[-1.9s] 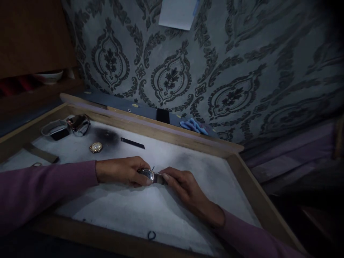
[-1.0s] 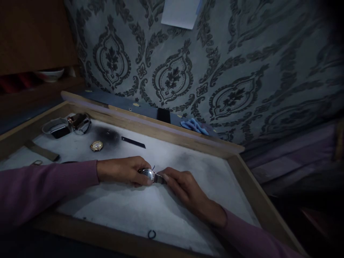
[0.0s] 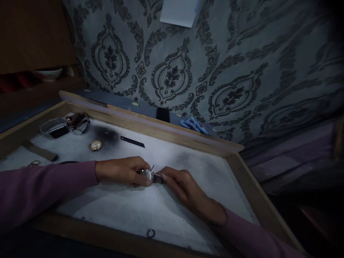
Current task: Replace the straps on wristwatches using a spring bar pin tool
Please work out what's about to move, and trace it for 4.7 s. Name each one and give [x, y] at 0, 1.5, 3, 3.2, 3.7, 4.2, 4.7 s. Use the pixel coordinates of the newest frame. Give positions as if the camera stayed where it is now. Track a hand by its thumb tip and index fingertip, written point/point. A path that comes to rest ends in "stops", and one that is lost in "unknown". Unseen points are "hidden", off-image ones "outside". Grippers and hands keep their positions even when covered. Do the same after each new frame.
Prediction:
short olive strap with keeper loops: [160, 179] [159, 179] [160, 181] [160, 181] [159, 181] [157, 187] [163, 178]
right hand: [160, 174]/[161, 187] [160, 178]/[153, 184] [161, 177]/[159, 187] [161, 177]/[157, 186] [160, 178]/[154, 189] [158, 180]/[154, 191] [165, 173]/[164, 181]

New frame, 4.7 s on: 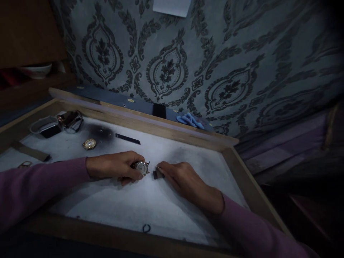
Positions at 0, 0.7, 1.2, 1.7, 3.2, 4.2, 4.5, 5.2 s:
round metal watch case: [141, 168] [136, 177] [142, 165] [146, 158] [140, 153] [128, 180] [132, 172] [134, 172]
short olive strap with keeper loops: [159, 174] hidden hidden hidden [172, 166] [175, 165] stops
long olive strap with dark end: hidden hidden [126, 150] [133, 144] [156, 137] [145, 181] [147, 178] [145, 183]
thin metal spring bar tool: [160, 171] [152, 177] hidden hidden [180, 161] [152, 172] [149, 173] [147, 178]
left hand: [146, 180]/[140, 177] [133, 191]/[136, 186] unknown
right hand: [160, 169]/[160, 177] [133, 179]/[139, 188] [140, 161]/[144, 171] [151, 155]/[154, 167] [182, 162]/[179, 161] [143, 170]/[142, 186] [148, 173]/[149, 188] [146, 179]/[147, 193]

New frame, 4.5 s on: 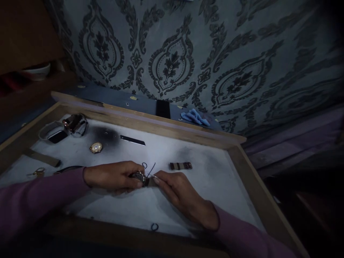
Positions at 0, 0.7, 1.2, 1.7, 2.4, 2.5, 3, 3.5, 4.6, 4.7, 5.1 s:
long olive strap with dark end: [153, 183] [152, 187] [155, 191] [154, 189] [154, 190] [155, 190] [154, 190] [153, 187] [154, 189] [154, 188] [155, 184]
left hand: [149, 187]/[138, 187] [152, 184]/[143, 185] [145, 188]/[142, 188] [143, 186]/[143, 185] [142, 186]/[140, 187] [142, 186]/[141, 186] [144, 185]/[141, 185] [149, 185]/[143, 183] [148, 185]/[144, 184] [148, 186]/[144, 184] [150, 182]/[144, 180]
right hand: [154, 178]/[156, 191] [153, 183]/[153, 195] [154, 176]/[155, 189] [153, 181]/[149, 187] [153, 181]/[150, 193] [152, 181]/[151, 193] [153, 180]/[152, 193] [153, 181]/[151, 192] [152, 181]/[149, 193] [155, 182]/[151, 191] [155, 178]/[150, 184]

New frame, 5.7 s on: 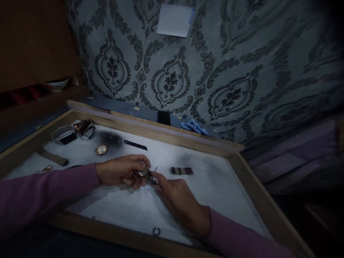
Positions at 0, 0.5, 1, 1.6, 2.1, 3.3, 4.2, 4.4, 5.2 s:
round metal watch case: [142, 171] [144, 168] [140, 167] [144, 172] [145, 172] [144, 172] [144, 174] [143, 170] [140, 163]
long olive strap with dark end: [155, 182] [154, 180] [154, 178] [156, 181] [157, 182] [157, 182] [157, 184] [152, 191] [150, 200]
thin metal spring bar tool: [154, 178] [155, 178] [158, 177] [158, 176] [160, 175] [156, 175] [154, 178] [153, 182] [150, 196]
left hand: [152, 168]/[149, 167] [151, 177]/[151, 175] [150, 171]/[146, 175] [153, 170]/[147, 173] [154, 169]/[148, 174] [153, 171]/[148, 174] [153, 175]/[147, 178] [151, 166]/[146, 170] [149, 160]/[143, 165]
right hand: [154, 185]/[148, 176] [156, 182]/[150, 179] [158, 181]/[152, 182] [158, 178]/[147, 177] [160, 177]/[155, 182] [157, 177]/[152, 186] [158, 180]/[154, 190] [155, 187]/[155, 199] [152, 197]/[151, 209]

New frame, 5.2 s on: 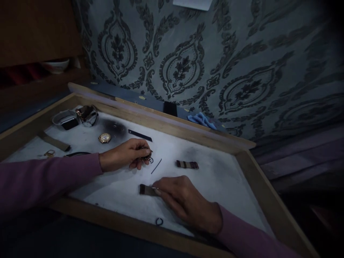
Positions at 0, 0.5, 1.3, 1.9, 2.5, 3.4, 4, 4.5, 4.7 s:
round metal watch case: [146, 153] [146, 154] [150, 156] [152, 155] [152, 155] [152, 156] [151, 156] [154, 154] [156, 157]
long olive strap with dark end: [152, 191] [156, 190] [156, 190] [156, 190] [152, 189] [153, 190] [157, 187] stops
thin metal spring bar tool: [155, 188] [156, 182] [178, 164] [174, 169] [158, 190] [156, 191] [160, 188] [165, 188] [166, 188]
left hand: [155, 151]/[148, 156] [153, 159]/[151, 156] [156, 163]/[150, 159] [160, 156]/[151, 156] [159, 156]/[151, 158] [158, 158]/[153, 160] [157, 158]/[153, 159] [160, 159]/[158, 157] [161, 149]/[159, 158]
right hand: [157, 188]/[156, 200] [157, 184]/[155, 190] [180, 162]/[176, 171] [173, 168]/[173, 177] [154, 205]/[152, 192] [158, 192]/[154, 195] [163, 190]/[163, 195] [161, 191]/[162, 190] [162, 190]/[161, 189]

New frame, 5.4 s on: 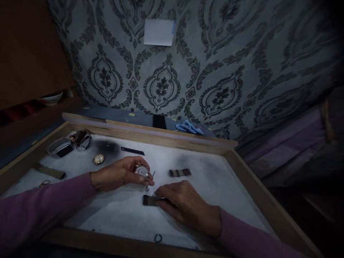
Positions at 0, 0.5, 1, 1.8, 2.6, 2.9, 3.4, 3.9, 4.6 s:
round metal watch case: [142, 172] [141, 172] [140, 172] [140, 180] [140, 179] [143, 183] [141, 174] stops
long olive strap with dark end: [154, 201] [154, 201] [153, 203] [162, 191] [164, 197] [167, 202] [172, 199] [167, 193] [165, 193]
thin metal spring bar tool: [160, 199] [163, 195] [163, 196] [166, 182] [164, 181] [163, 179] [160, 175] [160, 176] [158, 178]
left hand: [149, 180]/[148, 171] [148, 179]/[147, 174] [147, 179]/[147, 175] [151, 168]/[148, 182] [153, 177]/[146, 183] [155, 180]/[148, 187] [149, 176]/[150, 168] [151, 175]/[147, 177] [151, 180]/[148, 180]
right hand: [158, 199]/[159, 202] [156, 204]/[157, 198] [155, 206]/[161, 210] [156, 187]/[165, 192] [152, 186]/[162, 191] [150, 183]/[154, 189] [153, 180]/[153, 177] [154, 181]/[151, 178] [153, 182]/[150, 179]

